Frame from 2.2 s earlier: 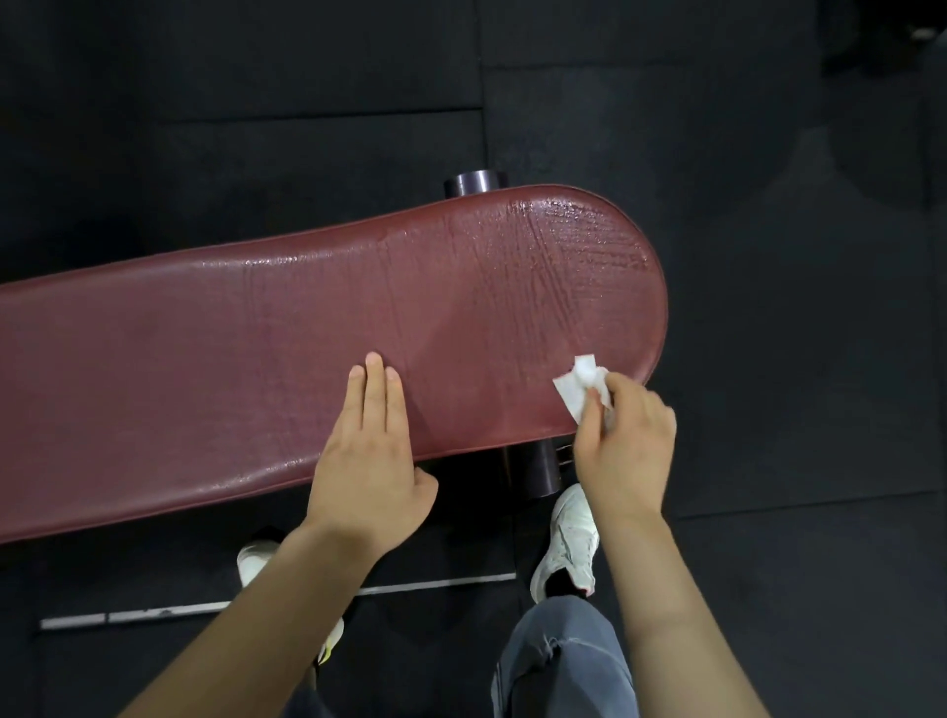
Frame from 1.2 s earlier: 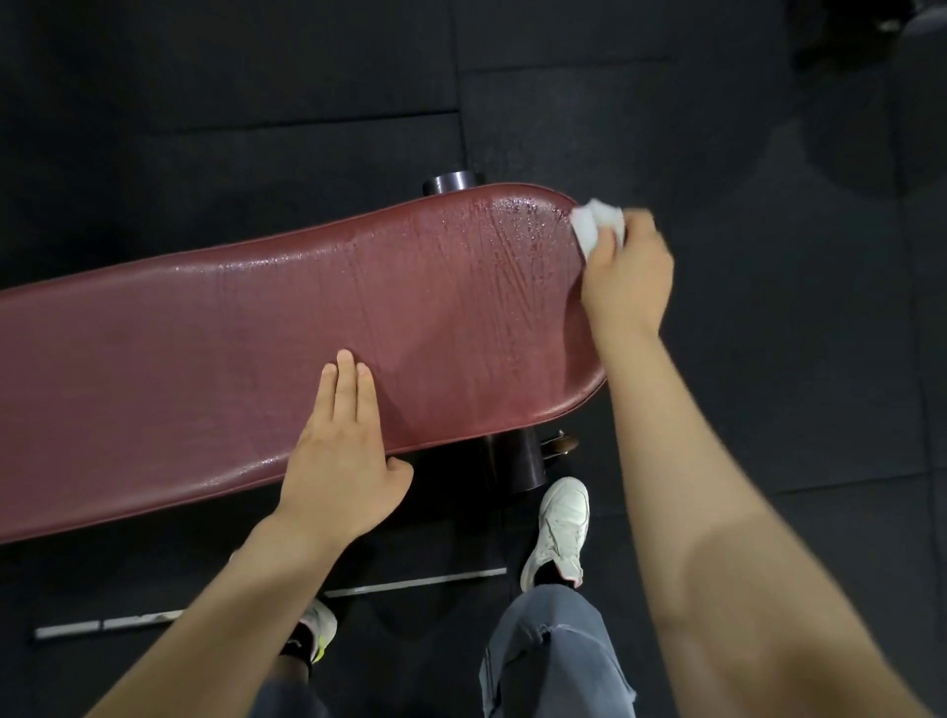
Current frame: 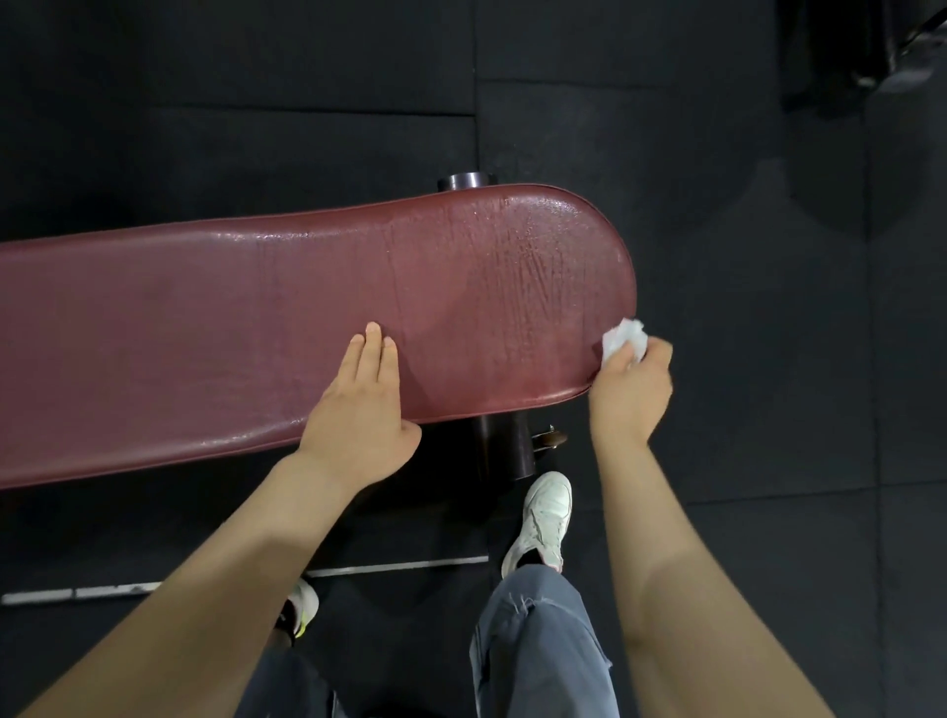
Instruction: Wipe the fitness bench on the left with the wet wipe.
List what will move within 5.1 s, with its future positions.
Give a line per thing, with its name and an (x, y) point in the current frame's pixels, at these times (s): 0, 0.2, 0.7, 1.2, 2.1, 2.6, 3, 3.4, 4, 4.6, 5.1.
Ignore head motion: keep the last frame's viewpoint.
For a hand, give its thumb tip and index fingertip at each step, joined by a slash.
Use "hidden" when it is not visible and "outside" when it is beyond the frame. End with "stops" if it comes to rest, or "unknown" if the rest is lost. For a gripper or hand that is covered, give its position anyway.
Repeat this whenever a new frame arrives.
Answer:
white wet wipe: (623, 340) (575, 396) (236, 436) (19, 450) (191, 221) outside (153, 290) outside outside outside (224, 395)
left hand: (403, 412)/(385, 331) (380, 412)/(369, 337) (26, 563)/(13, 451) outside outside outside outside outside outside outside outside
right hand: (642, 344)/(641, 344) (585, 390)/(582, 396) (251, 413)/(254, 427) (36, 422)/(50, 433) (197, 233)/(219, 226) outside (142, 316)/(181, 299) outside outside outside (203, 420)/(255, 414)

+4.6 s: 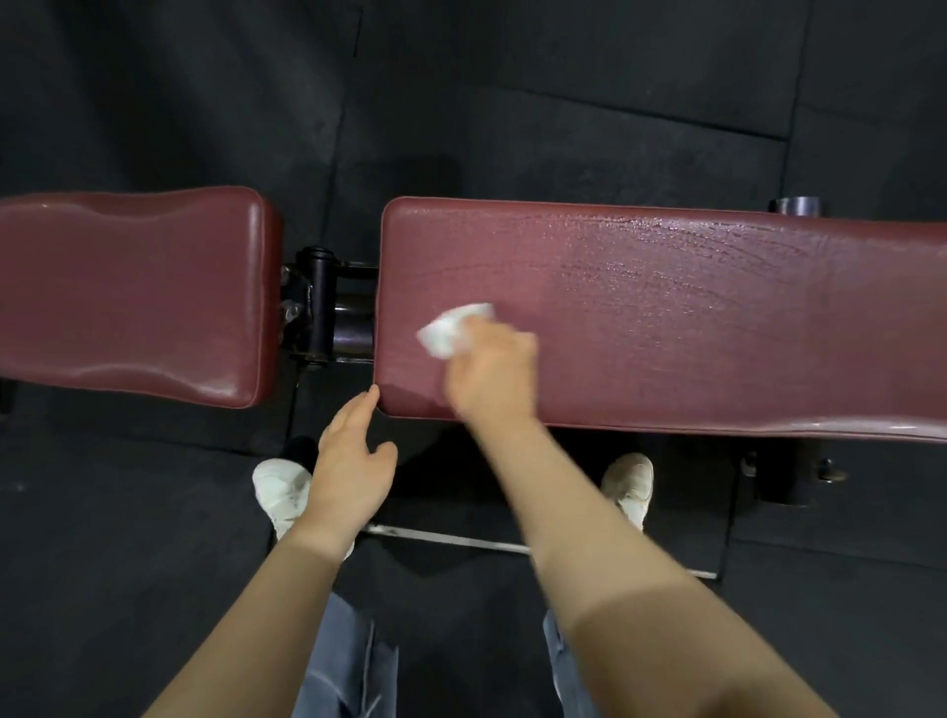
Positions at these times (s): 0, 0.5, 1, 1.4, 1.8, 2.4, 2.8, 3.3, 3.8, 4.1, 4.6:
white wet wipe: (450, 329) (782, 381) (537, 359) (600, 372) (535, 404) (524, 405) (364, 394) (392, 205) (406, 214) (447, 427) (463, 183)
left hand: (381, 448)/(374, 386) (380, 458)/(382, 391) (378, 449)/(380, 395) (378, 445)/(382, 395) (376, 441)/(383, 391) (344, 419)/(365, 393) (313, 406)/(348, 394) (344, 388)/(364, 372) (376, 389)/(369, 369) (395, 396)/(374, 351) (399, 402)/(377, 352)
right hand: (474, 360)/(469, 341) (786, 401)/(795, 404) (569, 385)/(563, 382) (593, 402)/(596, 399) (569, 424)/(567, 422) (508, 417)/(508, 410) (402, 414)/(383, 411) (415, 228)/(413, 211) (436, 222)/(429, 211) (473, 446)/(464, 438) (485, 188)/(494, 173)

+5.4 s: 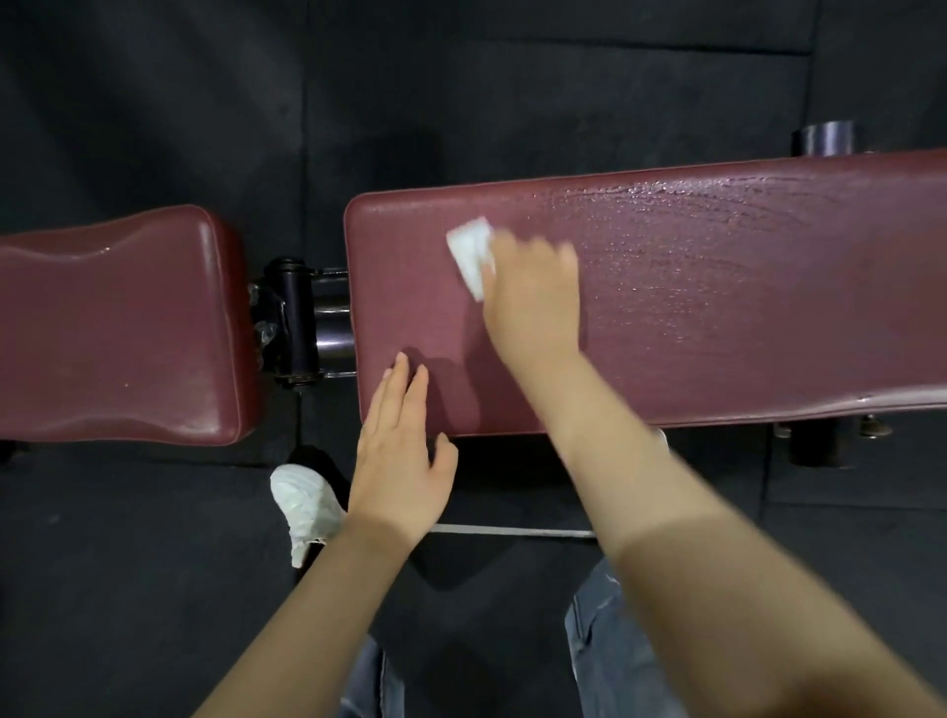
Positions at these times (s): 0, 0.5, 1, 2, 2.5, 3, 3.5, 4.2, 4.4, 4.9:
white wet wipe: (471, 253) (488, 173) (528, 277) (642, 396) (629, 211) (663, 147) (712, 186) (753, 137) (775, 345) (810, 160)
left hand: (438, 428)/(417, 360) (450, 423)/(443, 349) (482, 432)/(493, 350) (494, 450)/(495, 345) (517, 427)/(493, 341) (536, 400)/(499, 312) (537, 395)/(495, 314) stops
right hand: (505, 276)/(502, 258) (519, 175)/(515, 163) (551, 280)/(552, 269) (658, 416)/(654, 415) (649, 230)/(650, 226) (698, 139)/(697, 130) (737, 197)/(740, 191) (785, 133)/(786, 126) (789, 375)/(791, 363) (839, 171)/(841, 165)

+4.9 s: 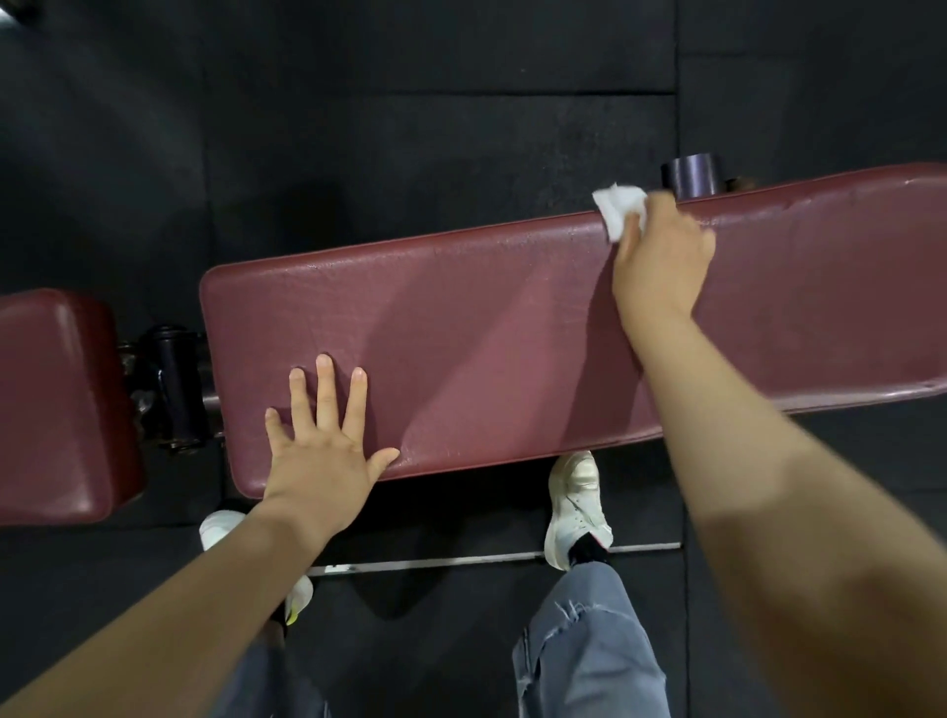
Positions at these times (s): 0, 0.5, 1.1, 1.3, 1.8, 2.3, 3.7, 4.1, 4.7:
white wet wipe: (620, 209) (635, 433) hidden hidden hidden hidden outside outside outside
left hand: (395, 437)/(346, 366) (364, 426)/(342, 349) unknown
right hand: (641, 218)/(647, 211) (656, 436)/(648, 446) unknown

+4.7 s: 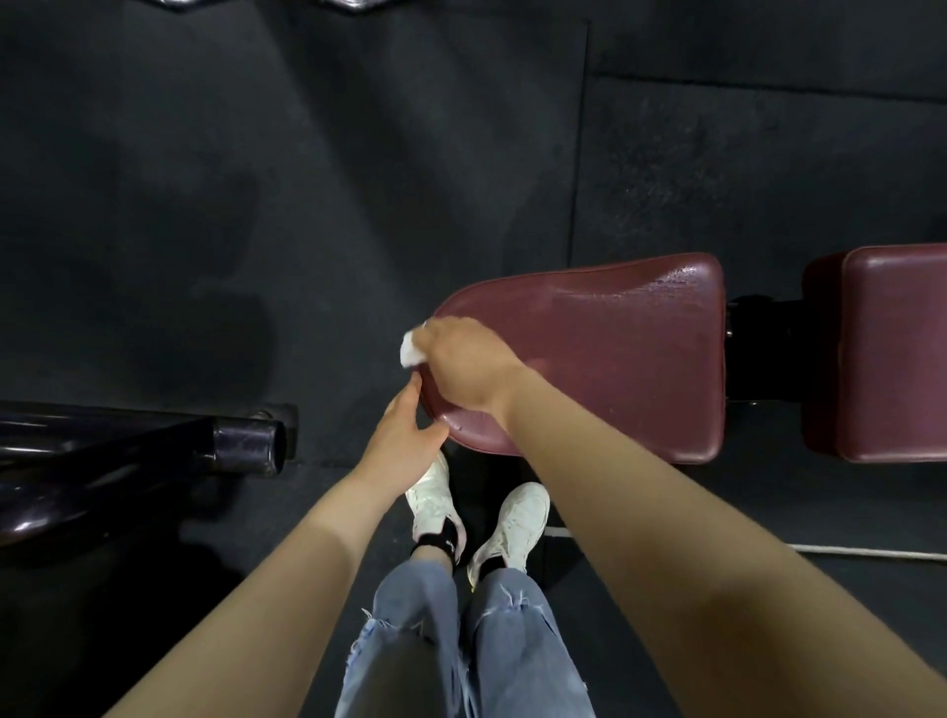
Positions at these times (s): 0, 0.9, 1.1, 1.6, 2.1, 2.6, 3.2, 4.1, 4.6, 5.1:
white wet wipe: (413, 348) (583, 321) (692, 324) (611, 330) (427, 380) (487, 371) (554, 385) (496, 429) (576, 442) (570, 455)
left hand: (451, 414)/(423, 367) (433, 433)/(423, 365) (427, 435)/(422, 367) (428, 447)/(432, 385) (419, 464)/(423, 405) (429, 458)/(432, 408) (416, 438)/(429, 408) (400, 429)/(427, 410) (407, 434)/(426, 410) (413, 435)/(427, 411)
right hand: (440, 366)/(412, 354) (606, 351)/(574, 346) (693, 351)/(691, 335) (640, 358)/(597, 352) (447, 404)/(429, 387) (500, 402)/(476, 384) (557, 419)/(534, 396) (526, 461)/(504, 444) (562, 461)/(561, 442) (603, 481)/(586, 469)

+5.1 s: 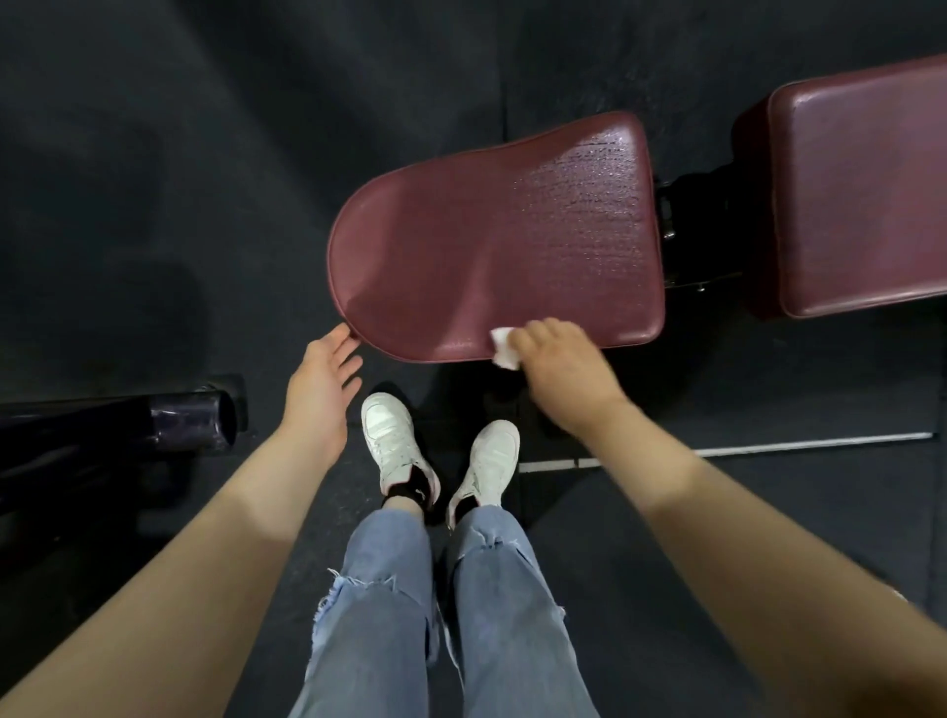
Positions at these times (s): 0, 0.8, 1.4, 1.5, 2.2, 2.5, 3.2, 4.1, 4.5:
white wet wipe: (506, 348) (373, 335) (349, 309) (360, 231) (384, 171) (425, 282) (453, 152) (542, 299) (531, 174)
left hand: (331, 346)/(349, 325) (310, 332)/(339, 324) (313, 316)/(334, 301) (319, 320)/(338, 300) (329, 312)/(338, 297) (359, 293)/(323, 243) (417, 302)/(403, 240) (457, 285)/(463, 224) (464, 280)/(474, 217)
right hand: (541, 367)/(525, 361) (409, 354)/(396, 340) (387, 324)/(376, 318) (390, 225)/(380, 226) (422, 211)/(412, 195) (437, 287)/(434, 287) (475, 172)/(469, 162) (555, 328)/(551, 318) (545, 202)/(544, 196)

